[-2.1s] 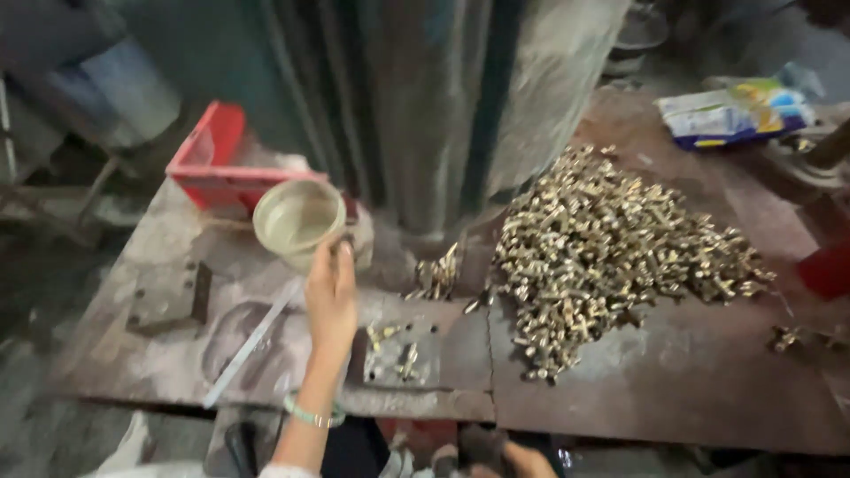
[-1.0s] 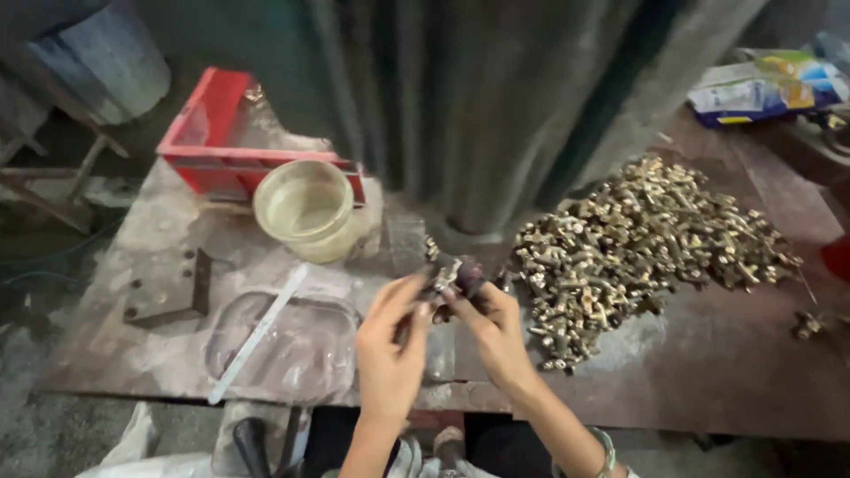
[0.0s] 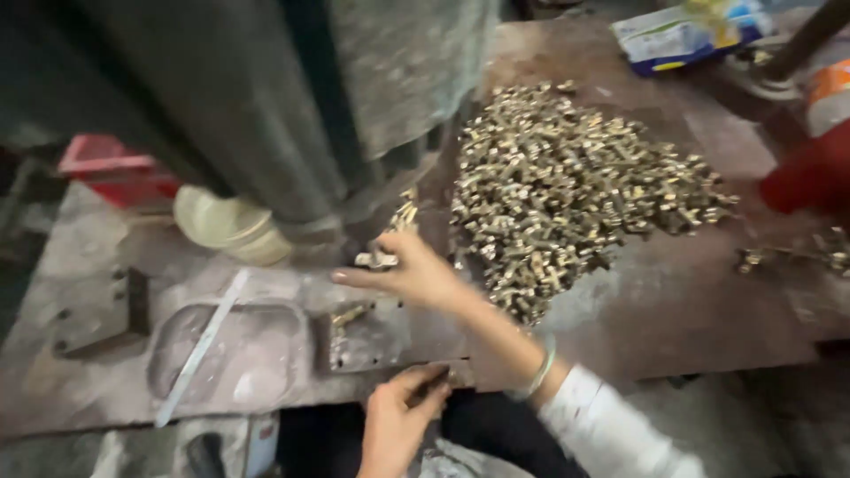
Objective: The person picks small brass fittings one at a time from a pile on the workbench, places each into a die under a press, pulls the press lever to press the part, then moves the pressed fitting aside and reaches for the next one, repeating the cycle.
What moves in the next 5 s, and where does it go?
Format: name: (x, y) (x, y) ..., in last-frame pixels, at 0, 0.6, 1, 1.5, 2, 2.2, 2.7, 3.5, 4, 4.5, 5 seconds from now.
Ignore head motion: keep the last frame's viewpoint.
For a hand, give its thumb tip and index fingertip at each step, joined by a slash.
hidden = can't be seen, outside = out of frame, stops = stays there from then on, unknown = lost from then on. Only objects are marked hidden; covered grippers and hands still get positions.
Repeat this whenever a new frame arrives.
dark rag pad: (376, 247) (355, 266) (351, 254) (347, 239) (355, 232) (351, 231) (354, 233) (369, 225) (372, 231) (366, 235) (380, 281)
brass tee fitting: (349, 315) (349, 315) (349, 315) (349, 315) (349, 315) (349, 315) (349, 315) (363, 337) (345, 289) (356, 336) (359, 324)
brass tee fitting: (376, 260) (386, 253) (379, 247) (378, 235) (384, 250) (377, 244) (379, 246) (389, 247) (388, 246) (387, 249) (417, 279)
brass tee fitting: (445, 377) (369, 332) (332, 336) (268, 342) (268, 342) (268, 342) (268, 342) (268, 342) (268, 342) (268, 342) (292, 312)
metal tweezers: (425, 389) hidden hidden hidden (277, 366) (343, 377) (363, 364) (344, 356) (302, 326) (318, 367) (329, 344)
small brass tube: hidden (463, 316) (459, 316) (385, 331) (302, 348) (357, 354) hidden hidden hidden hidden hidden
left hand: (448, 381)/(448, 371) (391, 353)/(385, 327) (466, 348)/(457, 325) (265, 366)/(271, 358) (293, 365)/(293, 353) (351, 372)/(343, 362) (372, 353)/(364, 340) (358, 355)/(343, 328) (332, 309)/(299, 277) (346, 346)/(323, 321) (353, 323)/(348, 298)
right hand: (342, 277)/(351, 258) (351, 291)/(355, 285) (348, 229)/(360, 250) (343, 248)/(351, 264) (348, 236)/(357, 256) (340, 236)/(349, 255) (343, 235)/(352, 254) (366, 223)/(372, 258) (353, 240)/(355, 246) (353, 239)/(363, 266) (399, 290)/(394, 275)

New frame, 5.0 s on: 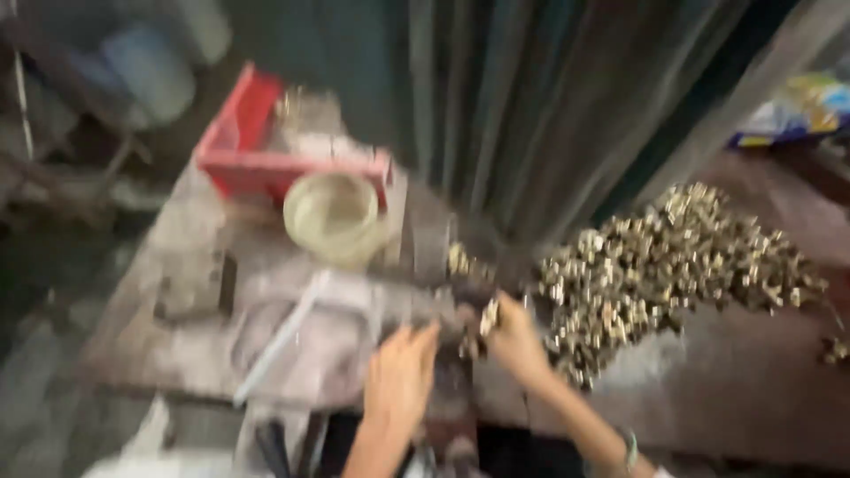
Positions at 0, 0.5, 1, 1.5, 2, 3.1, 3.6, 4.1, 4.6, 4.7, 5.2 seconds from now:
dark rag pad: (458, 313) (461, 356) (487, 298) (494, 301) (489, 301) (485, 287) stops
brass tee fitting: (489, 317) (366, 265) hidden hidden hidden hidden hidden hidden hidden hidden hidden
brass tee fitting: (452, 334) (464, 313) (474, 295) (493, 295) (513, 293) (478, 304) (463, 296) (462, 304) (455, 305) (455, 299) (468, 292)
brass tee fitting: hidden hidden hidden hidden (570, 341) (447, 365) stops
metal tweezers: (412, 365) (428, 344) (445, 323) hidden hidden hidden hidden (339, 380) (416, 407) (420, 406) (411, 400)
small brass tube: hidden hidden hidden hidden hidden hidden hidden (370, 369) (431, 384) (437, 380) hidden
left hand: (432, 349)/(433, 324) (359, 343)/(339, 319) (470, 318)/(461, 290) (510, 400)/(515, 384) (547, 352)/(543, 337) (528, 376)/(528, 356) (338, 379)/(343, 362) (355, 382)/(354, 370) (426, 401)/(419, 388) (433, 396)/(424, 385) (433, 349)/(424, 315)
right hand: (468, 325)/(466, 309) (485, 392)/(474, 376) (471, 320)/(463, 299) (473, 313)/(465, 313) (473, 317)/(467, 301) (475, 305)/(461, 294) (474, 306)/(463, 297) (477, 310)/(465, 300) (472, 304)/(460, 296) (472, 304)/(461, 296) (478, 301)/(466, 294)

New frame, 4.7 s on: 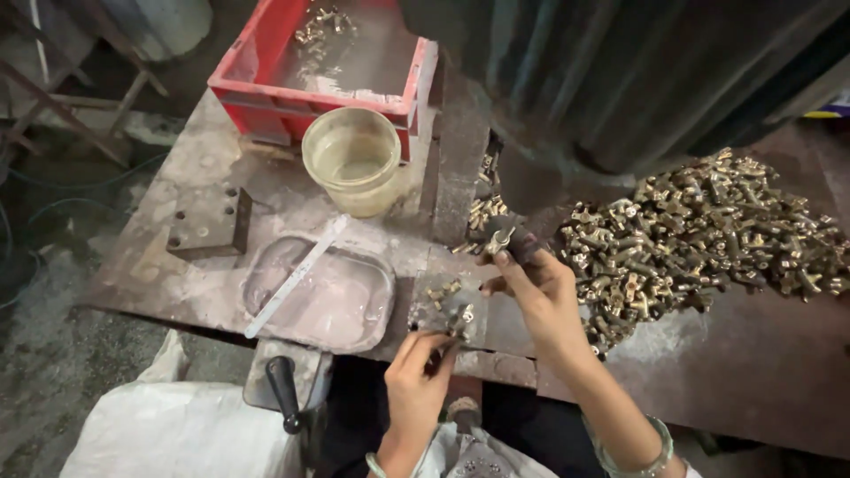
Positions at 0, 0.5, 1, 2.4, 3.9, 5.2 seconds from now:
dark rag pad: (518, 240) (523, 243) (522, 252) (505, 280) (510, 261) (515, 246)
brass tee fitting: (442, 292) (445, 308) (447, 326) hidden (462, 302) (462, 302)
brass tee fitting: (464, 319) (464, 319) (464, 319) (488, 280) (486, 273) (499, 256)
brass tee fitting: hidden hidden hidden hidden (477, 353) (470, 311)
metal tweezers: (437, 356) (429, 348) (422, 341) hidden hidden (367, 324)
left hand: (451, 347)/(443, 336) (456, 301)/(450, 265) (445, 328)/(433, 302) (494, 294)/(486, 262) (480, 368)/(501, 336) (373, 317)/(373, 310)
right hand: (502, 258)/(490, 250) (509, 256)/(496, 247) (507, 264)/(497, 265) (498, 306)/(493, 280) (509, 269)/(491, 259) (507, 266)/(495, 249)

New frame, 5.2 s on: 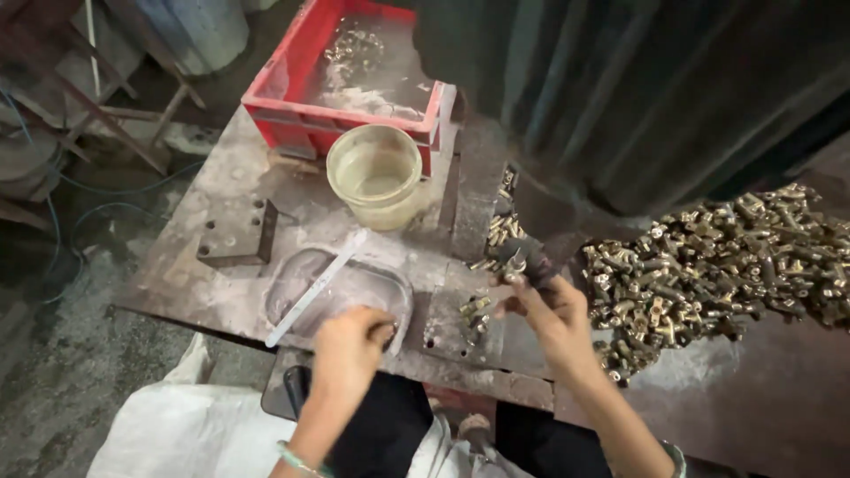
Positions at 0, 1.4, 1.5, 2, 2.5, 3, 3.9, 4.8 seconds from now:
dark rag pad: (529, 259) (540, 261) (538, 260) (535, 260) (510, 342) (501, 325) (535, 270) (538, 258)
brass tee fitting: (473, 307) (454, 305) (453, 323) (477, 255) (462, 295) stops
brass tee fitting: (513, 268) (518, 258) (517, 257) (516, 267) (491, 327) hidden hidden hidden
brass tee fitting: (478, 327) (478, 327) (478, 327) (478, 327) hidden hidden (509, 262) (513, 263)
metal tweezers: (380, 331) (434, 321) (429, 336) (430, 277) (462, 342) hidden hidden hidden
left hand: (386, 325)/(386, 317) (457, 318)/(454, 299) (452, 334)/(449, 312) (471, 277)/(443, 228) (471, 329)/(471, 305) (474, 353)/(466, 326) (503, 335)/(503, 315) (489, 370)/(509, 335)
right hand: (521, 279)/(509, 261) (520, 277)/(509, 268) (521, 278)/(510, 267) (525, 281)/(512, 276) (509, 349)/(503, 336) (507, 348)/(502, 328) (504, 291)/(496, 287) (531, 265)/(512, 253)

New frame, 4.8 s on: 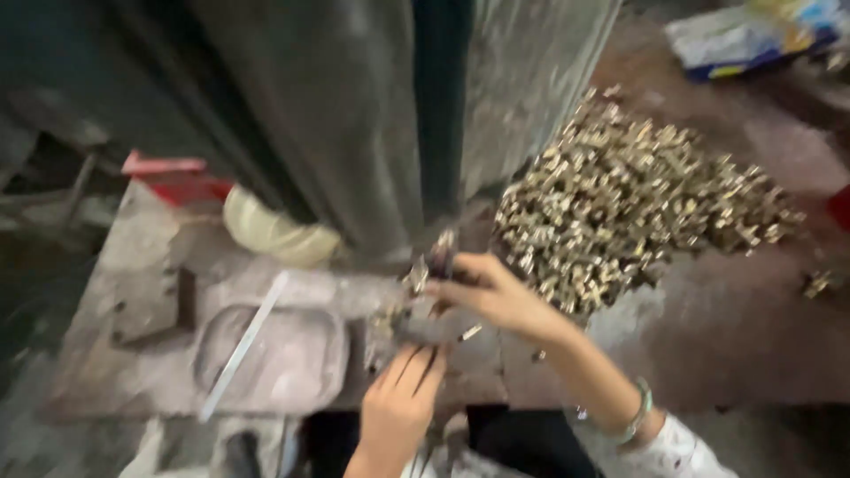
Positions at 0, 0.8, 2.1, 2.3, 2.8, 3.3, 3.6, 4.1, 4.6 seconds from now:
dark rag pad: (441, 266) (441, 269) (440, 257) (440, 258) (439, 264) (446, 272) (455, 314) (426, 332) (456, 274)
brass tee fitting: (389, 316) (389, 316) (389, 316) (389, 316) (388, 345) (373, 320) (385, 325) (395, 330) (395, 330)
brass tee fitting: (417, 278) (422, 275) (424, 267) (424, 267) (424, 274) (429, 278) (434, 315) hidden hidden
brass tee fitting: hidden (407, 341) (407, 341) (407, 341) (407, 341) hidden hidden hidden (429, 273)
metal tweezers: hidden hidden (386, 373) (380, 372) (367, 368) (329, 345) (304, 330) (259, 303) (398, 304)
small brass tube: (470, 332) hidden (401, 351) hidden hidden hidden hidden hidden hidden
left hand: (426, 387)/(435, 348) (370, 386)/(368, 368) (400, 364)/(384, 361) (378, 333)/(367, 324) (389, 358)/(377, 333) (350, 322)/(303, 297) (383, 348)/(387, 321) (279, 310)/(261, 283) (426, 294)/(411, 273)
right hand: (434, 275)/(417, 267) (432, 289)/(419, 282) (432, 285)/(418, 273) (436, 286)/(423, 279) (432, 287)/(419, 277) (441, 294)/(429, 281) (450, 345)/(443, 336) (456, 354)/(452, 348) (439, 296)/(430, 280)

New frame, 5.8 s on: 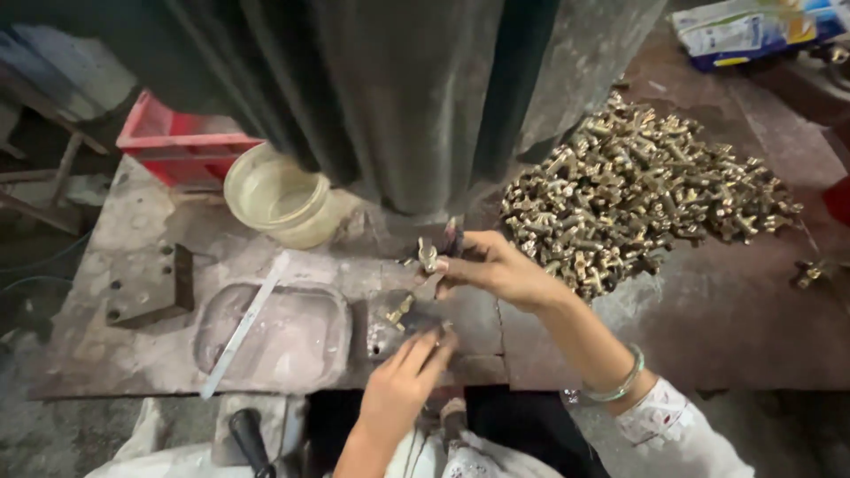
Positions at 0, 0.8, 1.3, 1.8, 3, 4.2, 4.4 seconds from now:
dark rag pad: (449, 244) (450, 245) (445, 242) (444, 243) (447, 246) (452, 284) (440, 318)
brass tee fitting: (398, 312) (398, 312) (398, 312) (398, 312) (398, 306) (380, 299) (377, 298)
brass tee fitting: (428, 255) (429, 250) (429, 248) (426, 251) (427, 254) (432, 288) (413, 310)
brass tee fitting: (444, 329) (420, 320) (420, 320) (420, 320) (420, 320) hidden hidden
metal tweezers: hidden hidden hidden (338, 357) (383, 324) (389, 331) (390, 333)
left hand: (430, 370)/(445, 341) (505, 335)/(504, 328) (312, 349)/(313, 342) (351, 365)/(347, 350) (399, 322)/(390, 300) (374, 301)/(376, 267) (402, 324)/(390, 301)
right hand: (440, 266)/(421, 262) (440, 266)/(425, 249) (438, 263)/(426, 255) (433, 270)/(422, 260) (433, 266)/(422, 260) (442, 298)/(434, 283) (437, 323)/(431, 306)

